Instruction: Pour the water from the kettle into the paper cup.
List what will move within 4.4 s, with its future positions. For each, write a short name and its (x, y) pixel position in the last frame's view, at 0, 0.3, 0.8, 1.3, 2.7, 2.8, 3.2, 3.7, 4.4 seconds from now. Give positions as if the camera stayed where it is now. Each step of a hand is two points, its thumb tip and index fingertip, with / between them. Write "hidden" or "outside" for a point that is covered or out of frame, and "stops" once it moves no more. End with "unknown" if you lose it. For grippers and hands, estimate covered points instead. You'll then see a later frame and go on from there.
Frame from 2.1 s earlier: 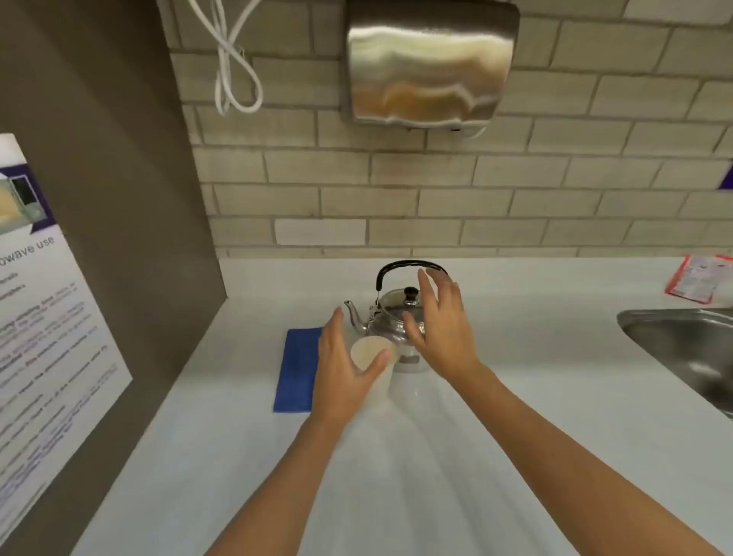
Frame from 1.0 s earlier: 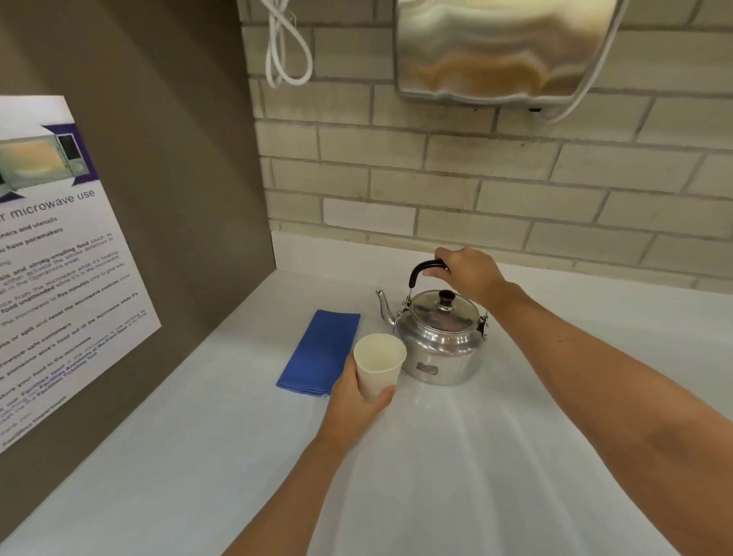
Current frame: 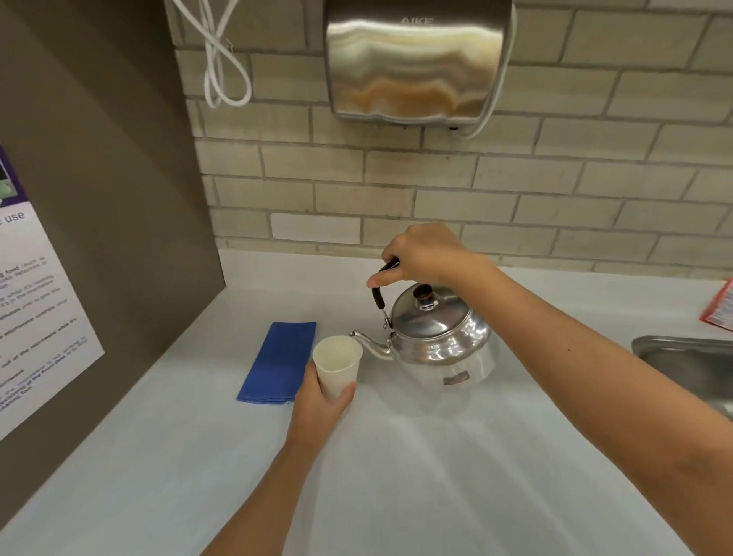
right hand: (366, 281)/(397, 268) (353, 284)/(393, 266) (350, 283)/(388, 261) (353, 281)/(392, 259) (352, 286)/(390, 261) stops

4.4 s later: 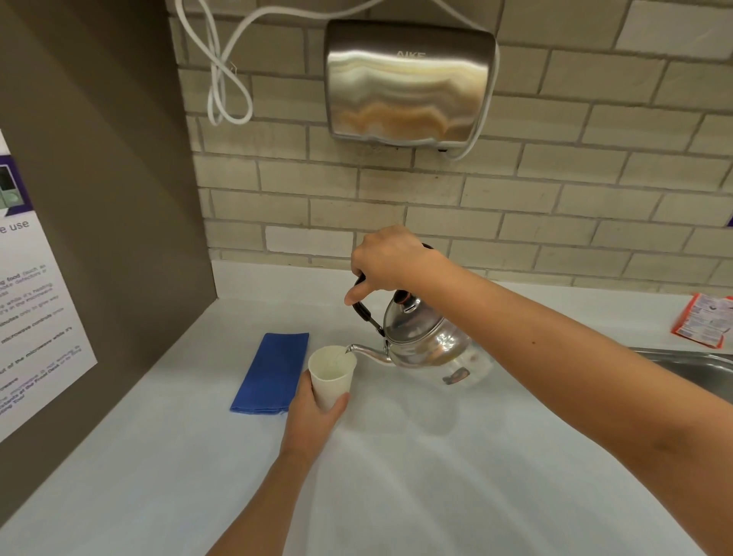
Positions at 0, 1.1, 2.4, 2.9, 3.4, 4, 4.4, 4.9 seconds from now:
right hand: (345, 296)/(380, 272) (338, 295)/(374, 271) (340, 302)/(378, 275) (338, 300)/(375, 273) (338, 302)/(375, 274) (334, 302)/(370, 274) (332, 301)/(366, 273) (330, 300)/(361, 271)

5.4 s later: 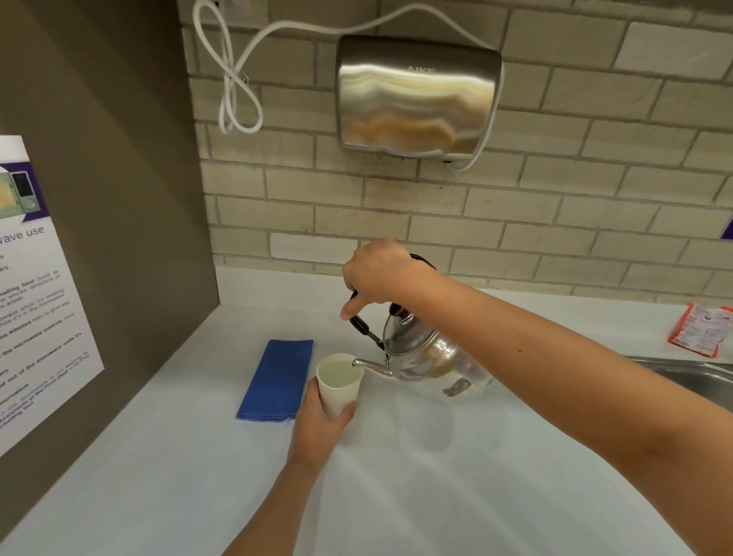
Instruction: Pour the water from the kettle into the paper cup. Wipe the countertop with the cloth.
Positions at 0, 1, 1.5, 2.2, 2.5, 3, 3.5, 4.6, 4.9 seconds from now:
silver kettle with black handle: (435, 350) (411, 339) (378, 336) stops
folded blue cloth: (276, 379) (276, 379) (276, 379) (276, 379) (276, 379) (276, 379) (276, 379) (260, 394) (225, 409)
left hand: (358, 403)/(329, 374) (358, 403)/(330, 377) (358, 403)/(330, 376) (358, 404)/(330, 375) (360, 404)/(331, 374) (335, 428)/(314, 395) (296, 391)/(291, 362) (286, 390)/(294, 368) (254, 398)/(261, 374)
right hand: (339, 309)/(371, 281) (375, 265)/(413, 275) (345, 272)/(373, 283) (346, 281)/(374, 291) (349, 279)/(370, 287) (377, 372)/(389, 349) (356, 465)/(380, 433) stops

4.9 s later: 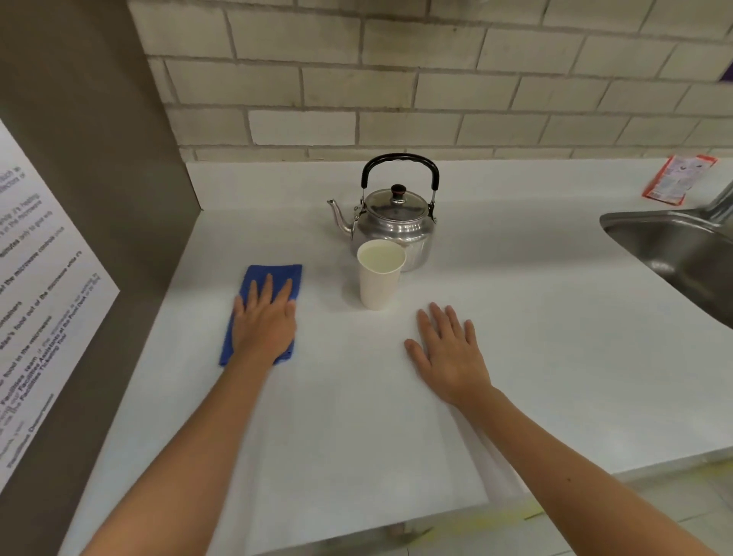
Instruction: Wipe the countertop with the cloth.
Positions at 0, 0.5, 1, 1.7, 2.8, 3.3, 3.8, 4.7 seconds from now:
folded blue cloth: (262, 314) (254, 346) (275, 368) (339, 377) (471, 327) (475, 325) (478, 317) (488, 293)
left hand: (289, 300)/(285, 276) (288, 330)/(272, 300) (299, 349)/(287, 318) (359, 355)/(340, 325) (332, 336)/(317, 310) (331, 335)/(316, 310) (333, 307)/(318, 290) (334, 298)/(317, 284)
right hand: (411, 339)/(422, 309) (410, 340)/(423, 309) (412, 339)/(423, 309) (421, 336)/(424, 309) (443, 311)/(457, 290) (449, 315)/(442, 291) (453, 306)/(444, 283) (465, 284)/(452, 265)

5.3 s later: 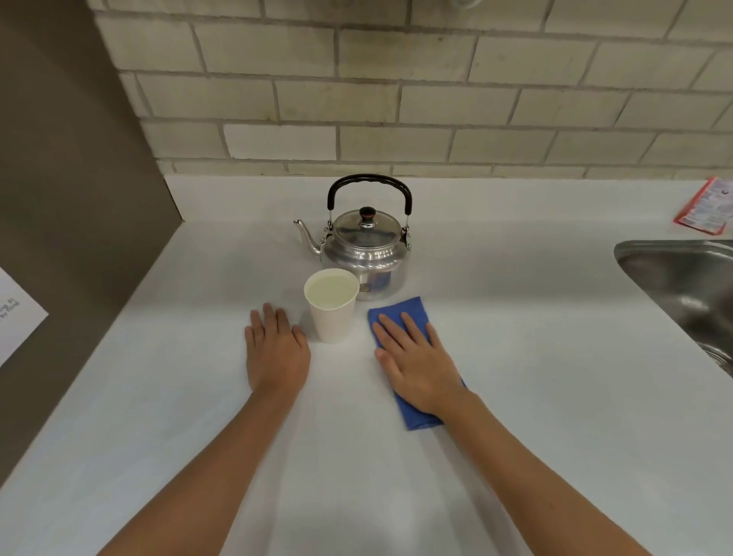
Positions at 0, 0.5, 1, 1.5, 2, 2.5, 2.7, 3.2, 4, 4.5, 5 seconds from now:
folded blue cloth: (417, 362) (399, 368) (390, 411) (389, 436) (293, 446) (253, 370) (263, 384) (283, 328) (257, 333) (267, 306) (261, 306)
left hand: (292, 327)/(276, 307) (292, 356)/(282, 330) (270, 393)/(268, 358) (256, 386)/(264, 360) (302, 402)/(292, 366) (266, 345)/(257, 317) (283, 363)/(282, 329) (301, 312)/(305, 287) (272, 315)/(274, 291) (278, 293)/(275, 272) (274, 333)/(269, 304)
right hand: (379, 349)/(376, 320) (370, 355)/(369, 325) (359, 390)/(367, 354) (361, 405)/(372, 368) (374, 380)/(383, 349) (368, 381)/(372, 349) (369, 381)/(372, 349) (368, 380)/(372, 347) (369, 380)/(371, 347) (368, 379)/(371, 347) (372, 367)/(375, 342)

